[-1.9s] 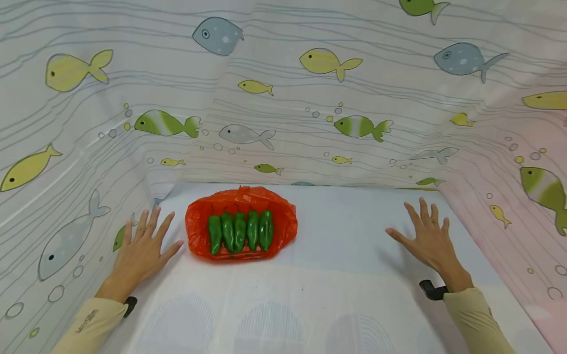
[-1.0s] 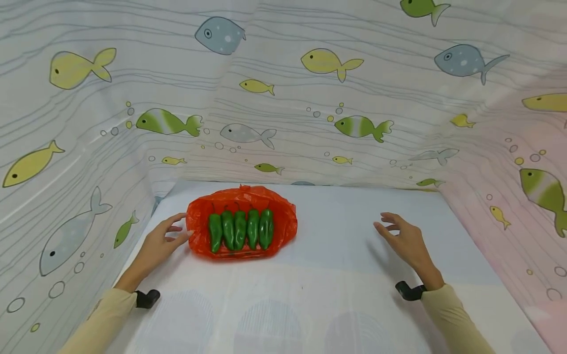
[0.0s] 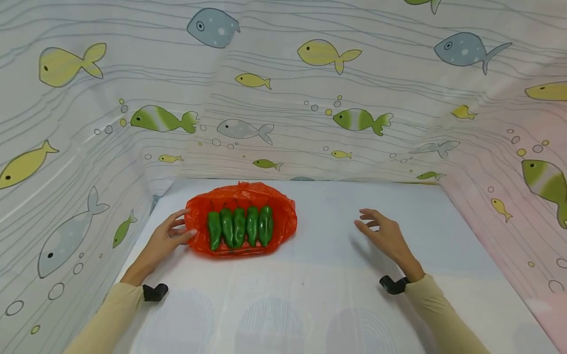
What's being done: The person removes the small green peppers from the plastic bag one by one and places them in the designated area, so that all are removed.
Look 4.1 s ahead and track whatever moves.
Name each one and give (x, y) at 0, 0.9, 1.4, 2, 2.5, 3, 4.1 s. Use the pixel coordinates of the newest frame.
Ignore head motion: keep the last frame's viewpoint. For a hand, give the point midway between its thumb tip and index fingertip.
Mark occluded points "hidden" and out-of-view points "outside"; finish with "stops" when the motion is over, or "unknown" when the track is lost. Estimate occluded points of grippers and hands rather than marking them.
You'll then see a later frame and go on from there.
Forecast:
right hand: (354, 217) (324, 216) (299, 218) (273, 220) (262, 216) (259, 212) (253, 215)

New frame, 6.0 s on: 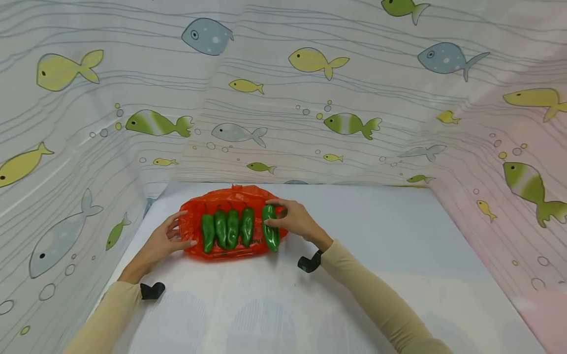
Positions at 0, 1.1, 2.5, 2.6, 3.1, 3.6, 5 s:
small green pepper: (270, 227) (290, 223) (314, 218) (315, 218) (315, 218) (312, 217) (310, 217)
right hand: (260, 214) (281, 209) (307, 205) (309, 204) (309, 204) (307, 203) (307, 194)

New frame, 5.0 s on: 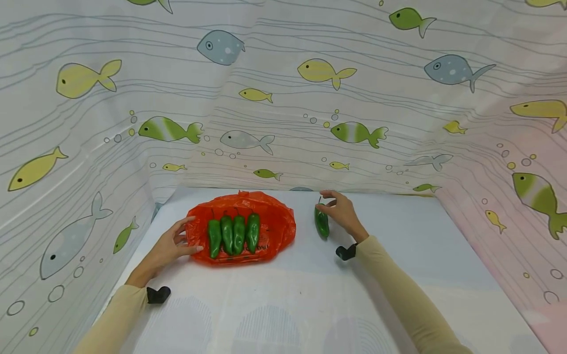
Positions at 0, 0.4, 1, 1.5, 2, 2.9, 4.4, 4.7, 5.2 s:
right hand: (313, 200) (302, 200) (288, 205) (274, 210) (260, 218) (247, 222) (243, 219) stops

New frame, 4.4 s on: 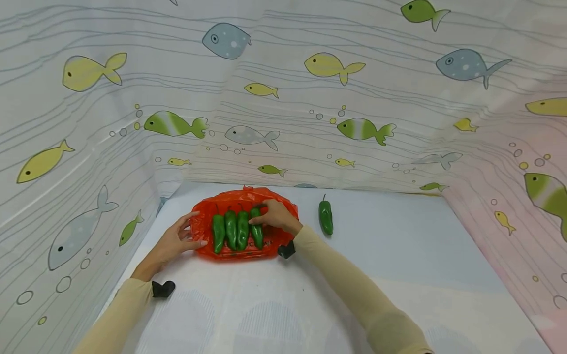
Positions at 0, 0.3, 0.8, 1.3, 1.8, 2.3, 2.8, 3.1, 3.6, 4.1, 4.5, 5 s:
small green pepper: (257, 228) (257, 228) (258, 229) (260, 232) (262, 233) (268, 234) (277, 228) (284, 225) (295, 224) (307, 222) (318, 223) (333, 222)
right hand: (247, 215) (247, 215) (246, 216) (247, 218) (248, 220) (255, 220) (266, 215) (273, 213) (285, 210) (299, 208) (312, 208) (327, 206)

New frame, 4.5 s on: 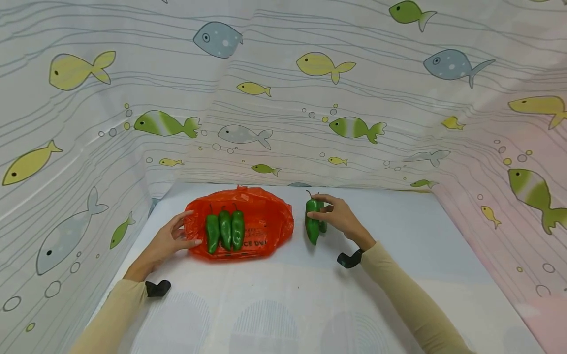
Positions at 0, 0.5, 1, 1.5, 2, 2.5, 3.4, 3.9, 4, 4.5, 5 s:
small green pepper: (312, 221) (327, 219) (338, 220) stops
right hand: (305, 207) (321, 204) (333, 205) (340, 206) (338, 207) (336, 207) (333, 207) (337, 203) (337, 202) (327, 198) (311, 201)

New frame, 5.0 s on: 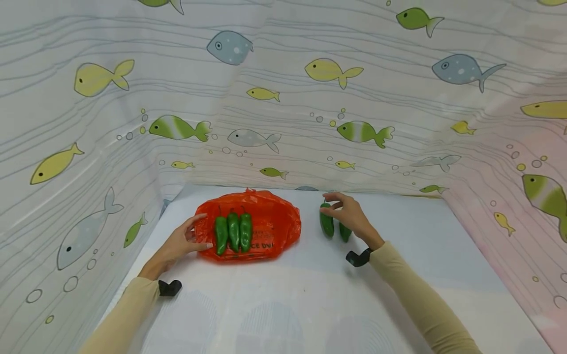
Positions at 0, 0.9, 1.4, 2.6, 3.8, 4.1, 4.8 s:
right hand: (318, 204) (277, 213) (259, 220) (242, 222) stops

